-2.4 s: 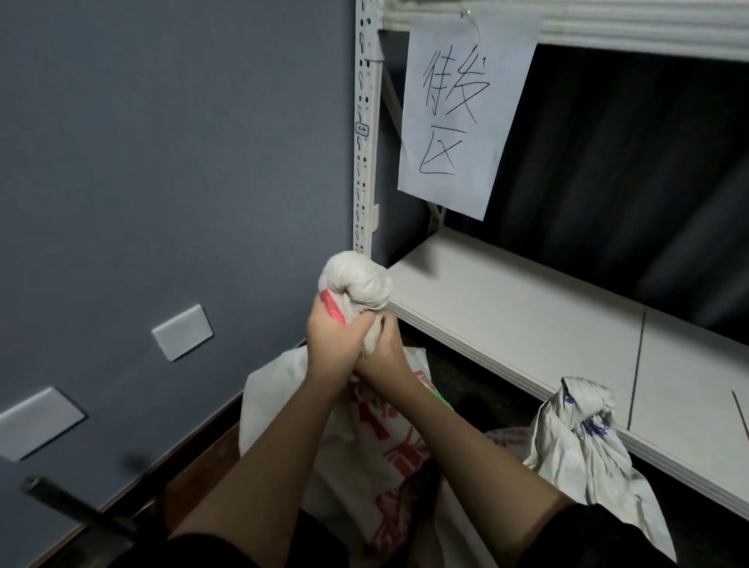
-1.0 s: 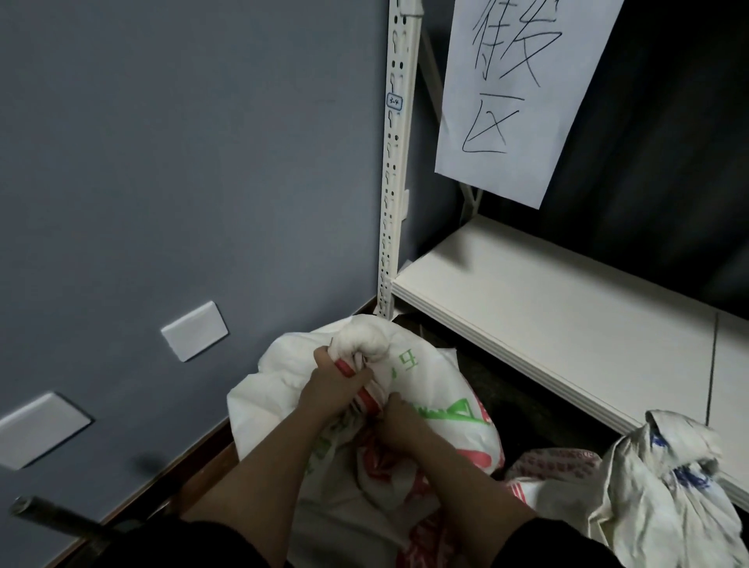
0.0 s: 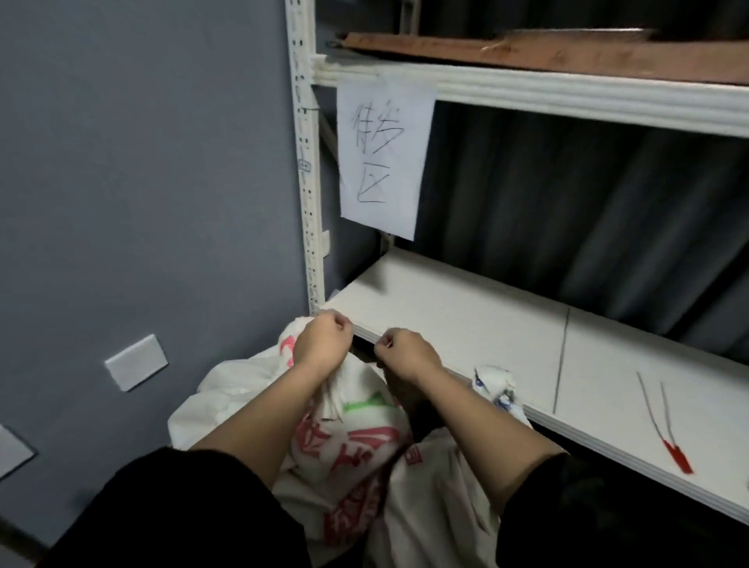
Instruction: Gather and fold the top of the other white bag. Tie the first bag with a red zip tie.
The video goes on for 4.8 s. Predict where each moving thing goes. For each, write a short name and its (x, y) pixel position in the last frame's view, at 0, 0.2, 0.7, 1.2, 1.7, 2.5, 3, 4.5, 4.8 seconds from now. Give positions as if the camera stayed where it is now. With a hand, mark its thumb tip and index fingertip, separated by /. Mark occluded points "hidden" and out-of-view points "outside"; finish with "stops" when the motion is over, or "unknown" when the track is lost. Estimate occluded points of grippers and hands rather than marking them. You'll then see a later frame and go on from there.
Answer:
white sack with blue mark: (445, 492) (445, 492) (445, 492) (445, 492) (445, 492) (445, 492) (516, 516) (524, 489) (524, 492)
red zip tie: (655, 426) (655, 426) (655, 426) (655, 426) (669, 431) (618, 352) (544, 379) (547, 412) (435, 386)
left hand: (345, 323)/(349, 325) (414, 321)/(426, 326) (619, 370)/(622, 378) (687, 425)/(684, 433) (669, 438)/(665, 443) (692, 384)/(685, 392) (507, 409)/(452, 359) (541, 404)/(513, 375) (546, 409)/(505, 372)
right hand: (380, 348)/(376, 354) (450, 340)/(441, 345) (696, 397)/(680, 400) outside/(736, 467) (687, 454)/(687, 450) (663, 393)/(653, 393) (552, 407)/(560, 421) (548, 407)/(547, 423) (548, 411)/(560, 413)

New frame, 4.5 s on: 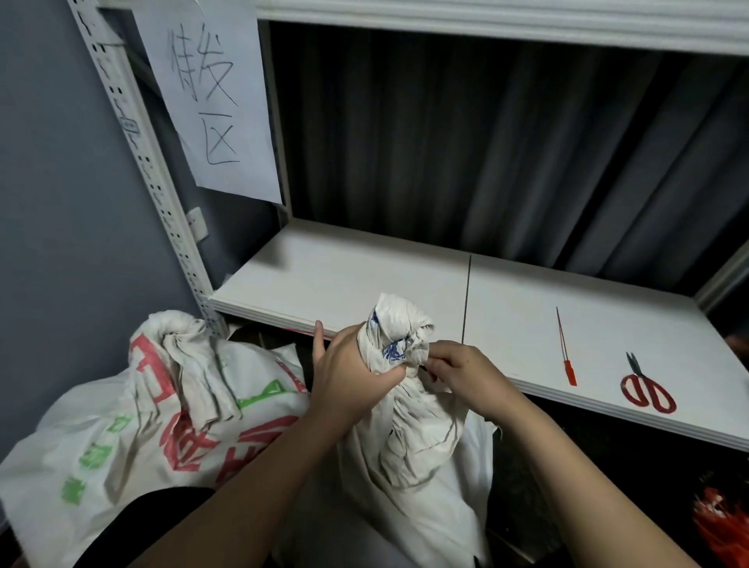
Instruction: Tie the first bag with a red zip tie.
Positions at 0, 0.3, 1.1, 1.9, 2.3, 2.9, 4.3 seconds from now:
red zip tie: (424, 365) (304, 366) (365, 364) (412, 371) (411, 357) stops
left hand: (408, 361)/(386, 334) (416, 364)/(379, 333) (367, 361)/(362, 371) (375, 347)/(380, 357) (364, 341)/(369, 344) (360, 341)/(370, 353) (359, 346)/(366, 351)
right hand: (423, 361)/(421, 378) (423, 365)/(435, 364) (395, 344)/(422, 352) (423, 357)/(415, 349) (432, 359)/(419, 346) stops

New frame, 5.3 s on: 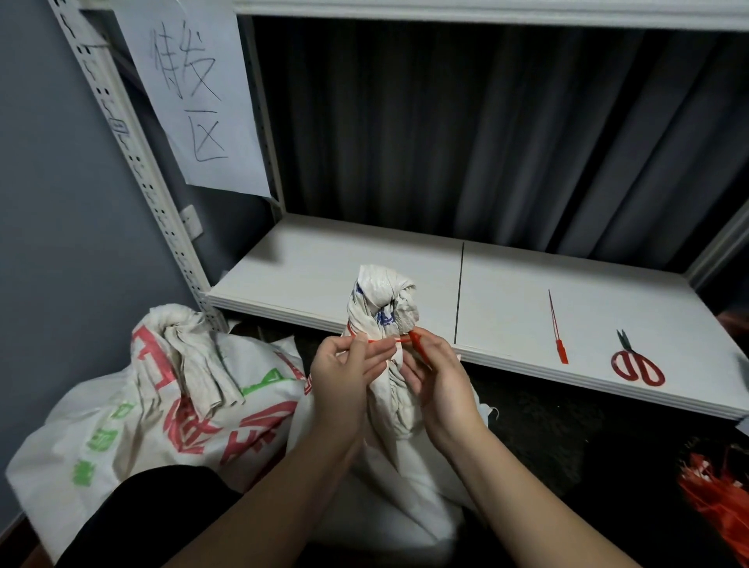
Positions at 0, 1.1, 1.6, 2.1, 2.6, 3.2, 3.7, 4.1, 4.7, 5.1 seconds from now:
red zip tie: (400, 338) (395, 331) (391, 329) (381, 329) (387, 329) (387, 328) (386, 329) (381, 334) (378, 332) (375, 332)
left hand: (363, 331)/(368, 338) (363, 325)/(367, 338) (362, 326)/(372, 342) (351, 320)/(361, 337) (360, 318)/(363, 328) (363, 321)/(369, 334) (369, 323)/(376, 335) (366, 327)/(369, 344) (373, 329)/(358, 344) (376, 335)/(364, 344)
right hand: (417, 338)/(411, 330) (420, 325)/(416, 326) (411, 318)/(408, 320) (399, 324)/(395, 323) (408, 328)/(404, 329) (401, 328)/(398, 329) (397, 328)/(396, 331) (394, 329)/(393, 331) (389, 330)/(391, 349) (388, 321)/(389, 331)

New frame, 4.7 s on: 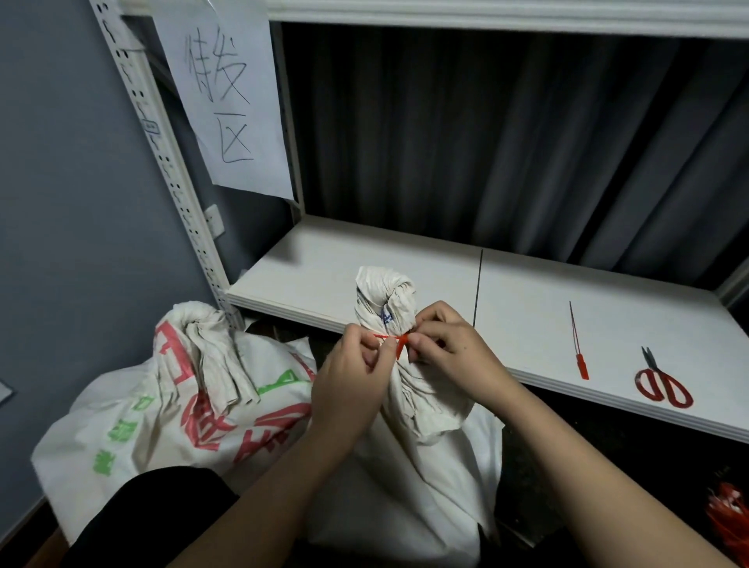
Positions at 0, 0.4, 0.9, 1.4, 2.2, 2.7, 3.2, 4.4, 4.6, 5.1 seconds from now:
right hand: (408, 338)/(410, 358) (408, 330)/(408, 339) (406, 334)/(417, 352) (405, 341)/(418, 362) (404, 339)/(402, 338) (411, 339)/(414, 339) (405, 339)/(404, 334) (417, 334)/(417, 337) (408, 339)/(409, 338) (402, 340)/(400, 340)

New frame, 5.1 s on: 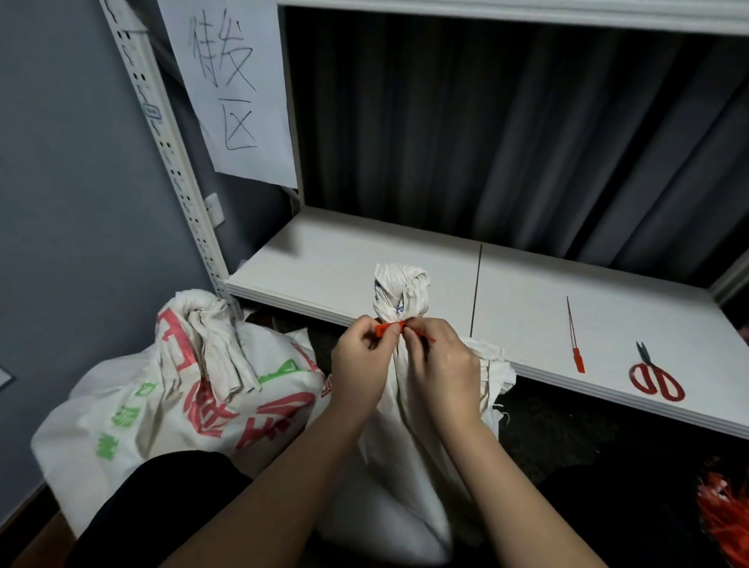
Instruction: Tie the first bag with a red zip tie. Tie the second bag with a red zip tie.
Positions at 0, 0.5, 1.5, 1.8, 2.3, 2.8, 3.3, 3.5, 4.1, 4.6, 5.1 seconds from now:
white sack with red and green print: (185, 398) (185, 398) (185, 398) (185, 398) (185, 398) (185, 398) (185, 398) (185, 398) (185, 398) (238, 420) (236, 427)
red zip tie: (392, 328) (397, 325) (404, 368) (416, 373) stops
red zip tie: (575, 342) (575, 342) (575, 342) (575, 342) (575, 342) (578, 336) (569, 326) (576, 284) (334, 192) (224, 288) (231, 290)
left hand: (395, 321)/(381, 343) (398, 319)/(385, 342) (386, 373)/(389, 365) (473, 284)/(474, 277) (571, 325)/(583, 330) (566, 338)/(571, 345) (571, 316)/(575, 320) (582, 271)/(585, 276) (273, 228)/(279, 236) (158, 359)/(113, 352) (181, 339)/(153, 348)
right hand: (409, 328)/(406, 329) (417, 328)/(414, 327) (428, 365)/(434, 388) (522, 332)/(522, 345) (605, 352)/(599, 352) (577, 354)/(589, 354) (575, 346)/(576, 345) (576, 304)/(572, 302) (367, 241)/(368, 265) (223, 355)/(242, 341) (225, 317)/(221, 323)

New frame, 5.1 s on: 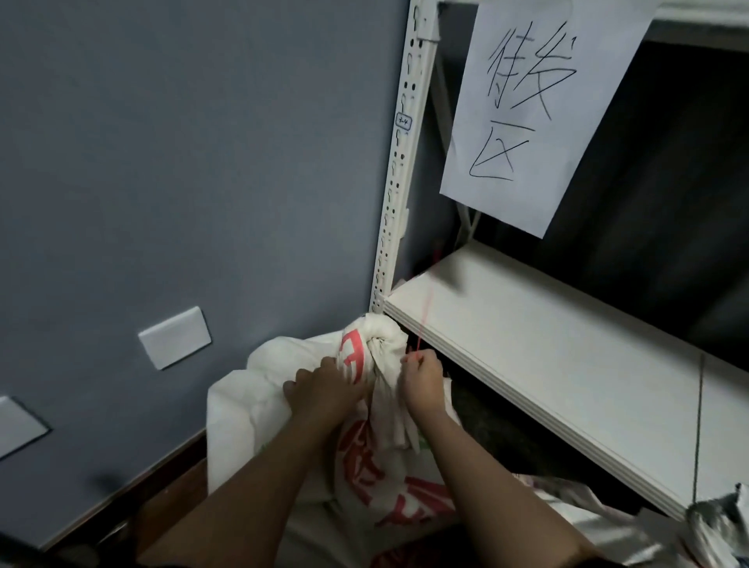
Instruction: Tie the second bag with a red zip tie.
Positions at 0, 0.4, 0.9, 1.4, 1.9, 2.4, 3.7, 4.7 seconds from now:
white sack with red and green print: (339, 445) (348, 458) (352, 498) (353, 511) (350, 511) (346, 514) (357, 519) (363, 531)
red zip tie: (423, 328) (441, 299) (436, 337) (316, 304) (263, 375) hidden (415, 385) (426, 389)
left hand: (368, 370)/(333, 365) (375, 350)/(354, 334) (403, 382)/(352, 331) (393, 386)/(361, 309) (395, 382)/(351, 331) (378, 398)/(358, 364) (366, 362)/(378, 375) (374, 363)/(377, 377)
right hand: (412, 358)/(404, 362) (410, 356)/(397, 363) (430, 371)/(414, 377) (431, 366)/(428, 385) (440, 382)/(437, 369) (372, 372)/(415, 359) (417, 389)/(406, 374) (430, 405)/(431, 384)

